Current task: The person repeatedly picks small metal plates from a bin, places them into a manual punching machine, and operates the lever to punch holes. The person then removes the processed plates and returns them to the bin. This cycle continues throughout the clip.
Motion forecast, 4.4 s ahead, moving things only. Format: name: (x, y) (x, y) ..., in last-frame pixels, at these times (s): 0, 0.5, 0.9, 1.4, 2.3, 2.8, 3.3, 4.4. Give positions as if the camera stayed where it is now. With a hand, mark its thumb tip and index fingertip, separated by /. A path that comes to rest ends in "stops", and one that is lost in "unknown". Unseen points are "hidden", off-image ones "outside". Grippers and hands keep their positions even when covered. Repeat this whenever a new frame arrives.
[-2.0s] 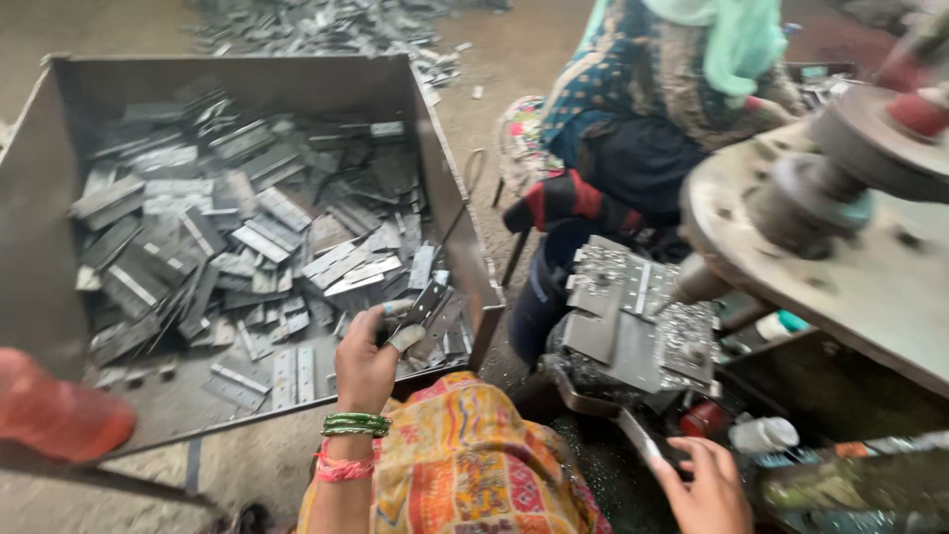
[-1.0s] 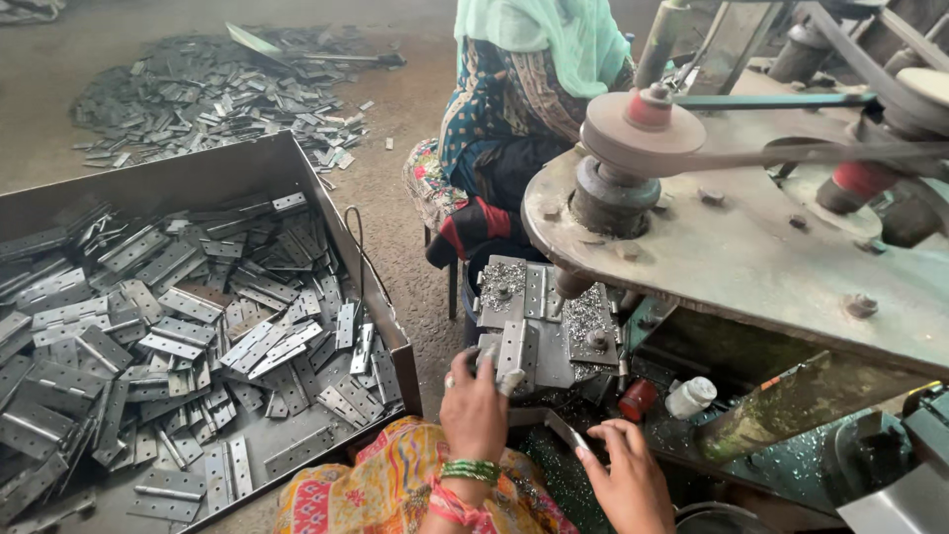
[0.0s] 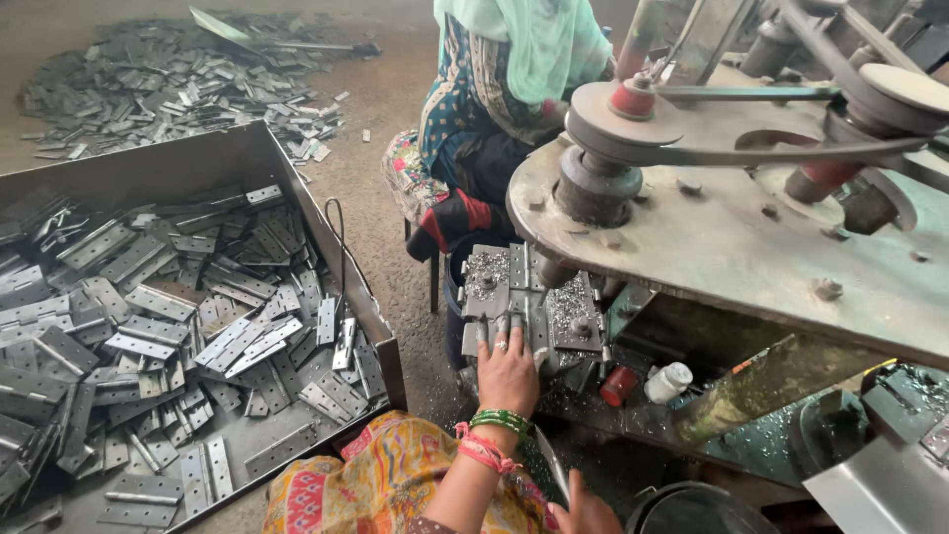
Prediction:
steel hinge with holes: (528, 317) (528, 311) (527, 298) (525, 283) (522, 323) (497, 317) (524, 325) (525, 308)
bent metal machine lever: (550, 458) (552, 459) (550, 462) (549, 462) (548, 432) (545, 429) (551, 456) (548, 456)
left hand: (527, 360)/(522, 341) (523, 350)/(521, 337) (522, 337)/(517, 317) (521, 325)/(520, 315) (527, 364)/(524, 358) (530, 383)/(502, 343) (526, 356)/(520, 336) (524, 355)/(518, 337)
right hand: (545, 502)/(572, 457) (537, 491)/(567, 463) (540, 482)/(566, 466) (538, 482)/(564, 465) (569, 445)/(593, 417) (567, 448)/(585, 420) (549, 491)/(571, 454) (532, 487)/(568, 450)

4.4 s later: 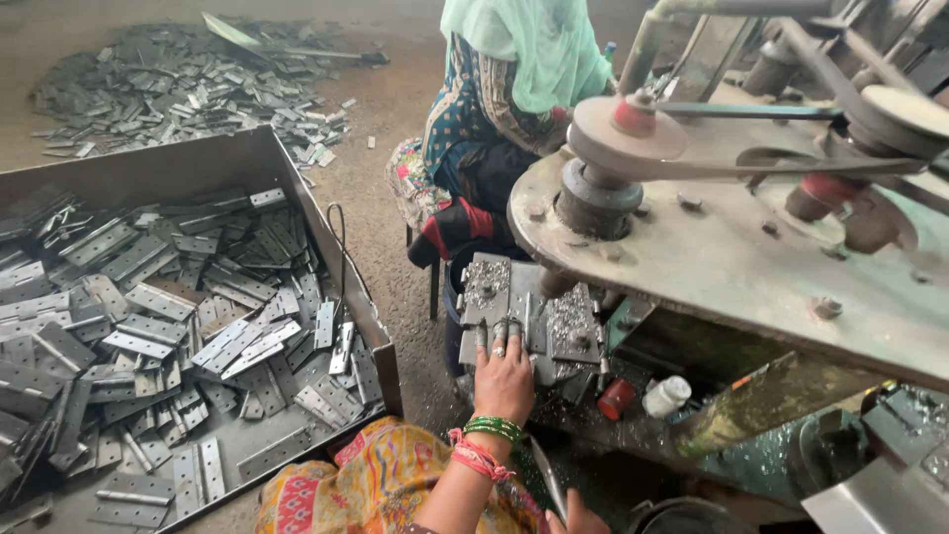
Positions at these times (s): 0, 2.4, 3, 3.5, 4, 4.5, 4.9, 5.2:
steel hinge with holes: (526, 320) (526, 291) (526, 291) (526, 291) (528, 281) (526, 273) stops
steel hinge with holes: (197, 473) (178, 466) (461, 304) (505, 364) (526, 330) (527, 320) stops
bent metal machine lever: (546, 470) hidden (550, 438) (544, 436) (549, 466) (549, 459) (549, 446) (548, 472)
left hand: (524, 368)/(519, 349) (188, 474)/(182, 475) (456, 357)/(454, 329) (516, 400)/(498, 356) (525, 365)/(518, 341) (523, 351)/(519, 336) stops

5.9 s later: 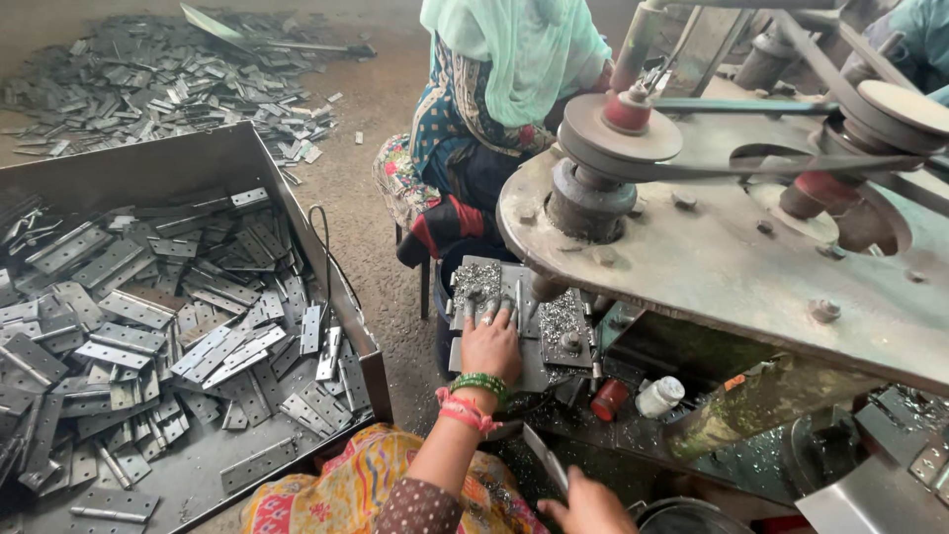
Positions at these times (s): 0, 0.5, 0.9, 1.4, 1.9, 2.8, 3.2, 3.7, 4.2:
steel hinge with holes: (517, 304) (518, 297) (521, 382) (520, 383) (475, 338) (515, 334) (518, 322) (516, 310) (518, 293)
bent metal machine lever: (544, 455) (545, 462) (542, 452) (538, 444) (538, 445) (539, 468) (539, 475) stops
left hand: (510, 338)/(510, 325) (508, 327)/(510, 311) (499, 424)/(507, 386) (510, 392)/(518, 370) (500, 361)/(475, 335) (513, 368)/(507, 346) (516, 358)/(510, 342) (514, 357)/(509, 338) (527, 349)/(521, 339)
right hand: (535, 502)/(566, 475) (538, 497)/(564, 468) (551, 469)/(573, 437) (550, 465)/(571, 434) (550, 469)/(567, 439) (528, 505)/(562, 464) (531, 512)/(562, 479) (528, 510)/(559, 479) (537, 507)/(566, 481)

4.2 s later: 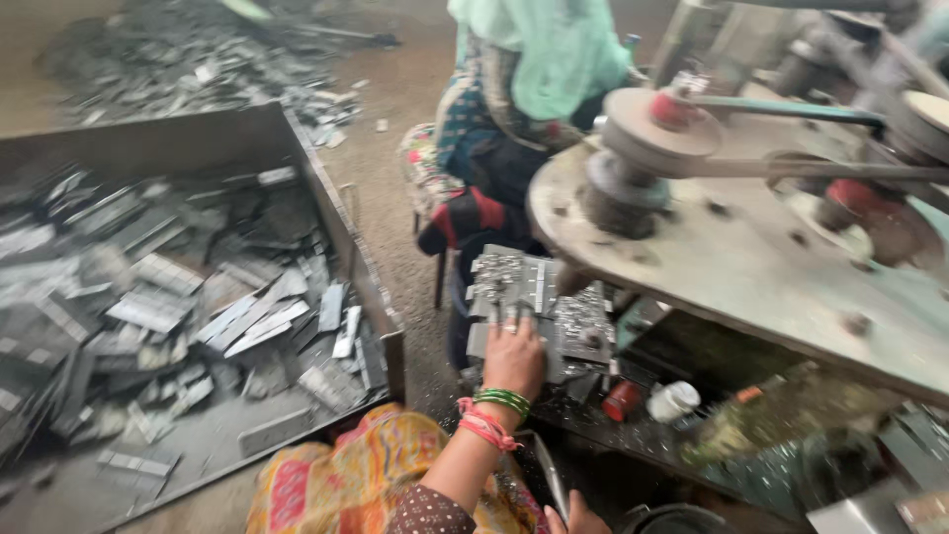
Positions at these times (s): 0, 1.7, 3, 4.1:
steel hinge with holes: (537, 288) (562, 287) (532, 279) hidden
steel hinge with holes: hidden (282, 363) (534, 328) (538, 309)
bent metal machine lever: (550, 470) hidden (553, 452) (549, 446)
left hand: (543, 343)/(537, 334) (306, 362)/(274, 361) (522, 369)/(519, 351) (526, 348)/(523, 330)

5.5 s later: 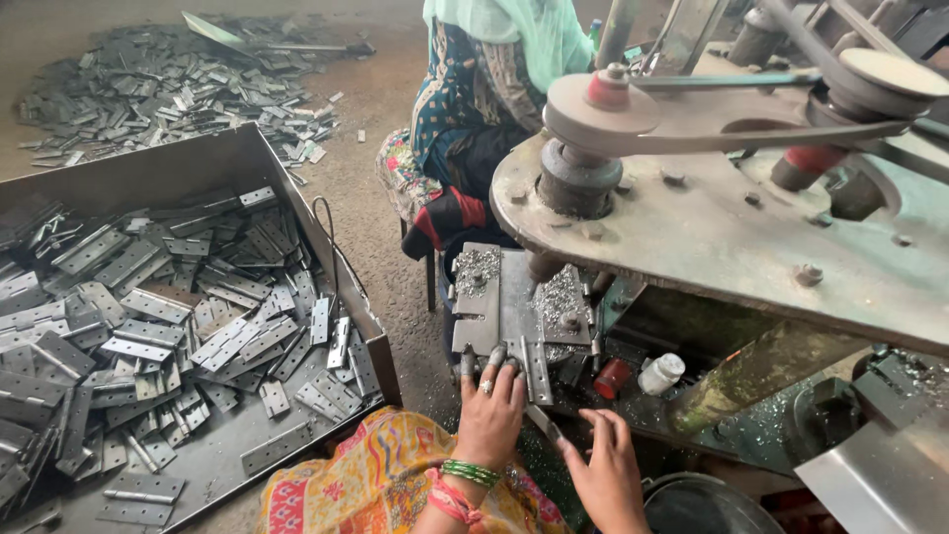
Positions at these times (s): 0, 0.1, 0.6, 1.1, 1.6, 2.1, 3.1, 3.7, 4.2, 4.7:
steel hinge with holes: (529, 371) (534, 371) (485, 325) (522, 317) (521, 318) (521, 309) (519, 290) (519, 275) stops
bent metal machine lever: (546, 426) (545, 424) (545, 423) (549, 435) (551, 428) (553, 431) (554, 436) (579, 429) (595, 410) (603, 409)
left hand: (519, 392)/(519, 373) (519, 381)/(520, 365) (503, 352)/(490, 320) (536, 340)/(514, 318) (522, 355)/(515, 333) (520, 344)/(513, 320) (523, 339)/(515, 325) (465, 360)/(460, 347) (276, 442)/(276, 432) (276, 439)/(274, 429)
right hand: (564, 442)/(586, 411) (566, 443)/(585, 411) (565, 446)/(578, 419) (560, 462)/(577, 434) (549, 473)/(575, 444) (548, 475)/(577, 449) (552, 483)/(579, 460) (572, 448)/(593, 427) (607, 418)/(621, 396) (611, 418)/(626, 397)

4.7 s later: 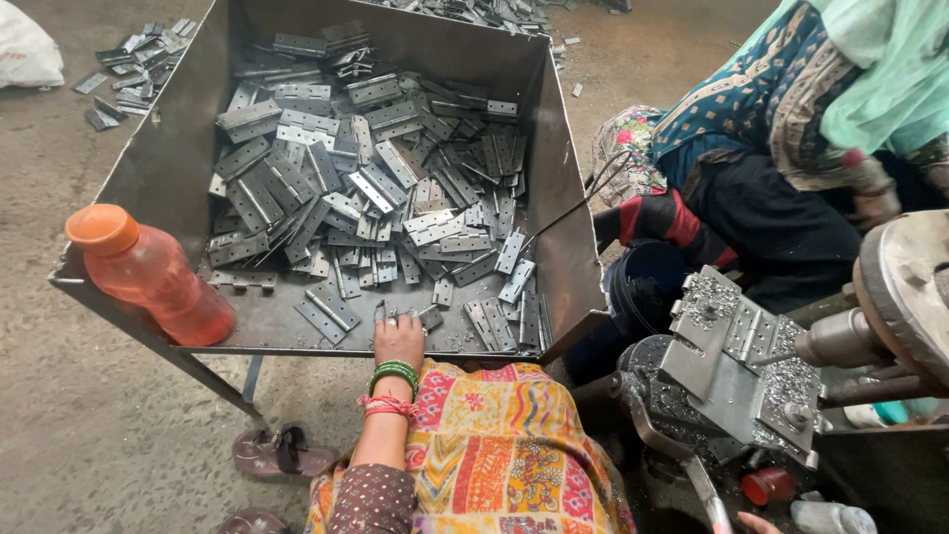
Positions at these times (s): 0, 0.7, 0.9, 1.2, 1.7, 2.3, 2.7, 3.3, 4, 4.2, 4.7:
steel hinge with holes: (749, 334) (749, 334) (749, 334) (749, 334) (739, 322) (740, 307) hidden hidden hidden hidden hidden
steel hinge with holes: (415, 322) (465, 296) (630, 343) (723, 391) (721, 376) (728, 359) (733, 348) (739, 333) (723, 430) (755, 398) (708, 376)
bent metal machine lever: (707, 495) (677, 494) (669, 492) (652, 482) (631, 494) (627, 499) (637, 491) (629, 501) (671, 479) (669, 482) (662, 473)
left hand: (412, 326)/(413, 317) (445, 298)/(435, 287) (578, 321)/(579, 303) (670, 420)/(678, 382) (674, 410)/(676, 384) (678, 394)/(682, 372) (683, 381)/(683, 364) (687, 366)/(690, 352) (674, 435)/(682, 417) (707, 412)/(710, 398) (670, 410)/(665, 368)
right hand: (712, 511)/(740, 502) (680, 524)/(703, 511) (666, 518)/(690, 508) (639, 517)/(673, 501) (612, 523)/(649, 516) (606, 519)/(648, 514) (616, 525)/(665, 512) (610, 516)/(655, 510) (688, 506)/(726, 496) (685, 504)/(722, 494) (672, 508)/(699, 491)

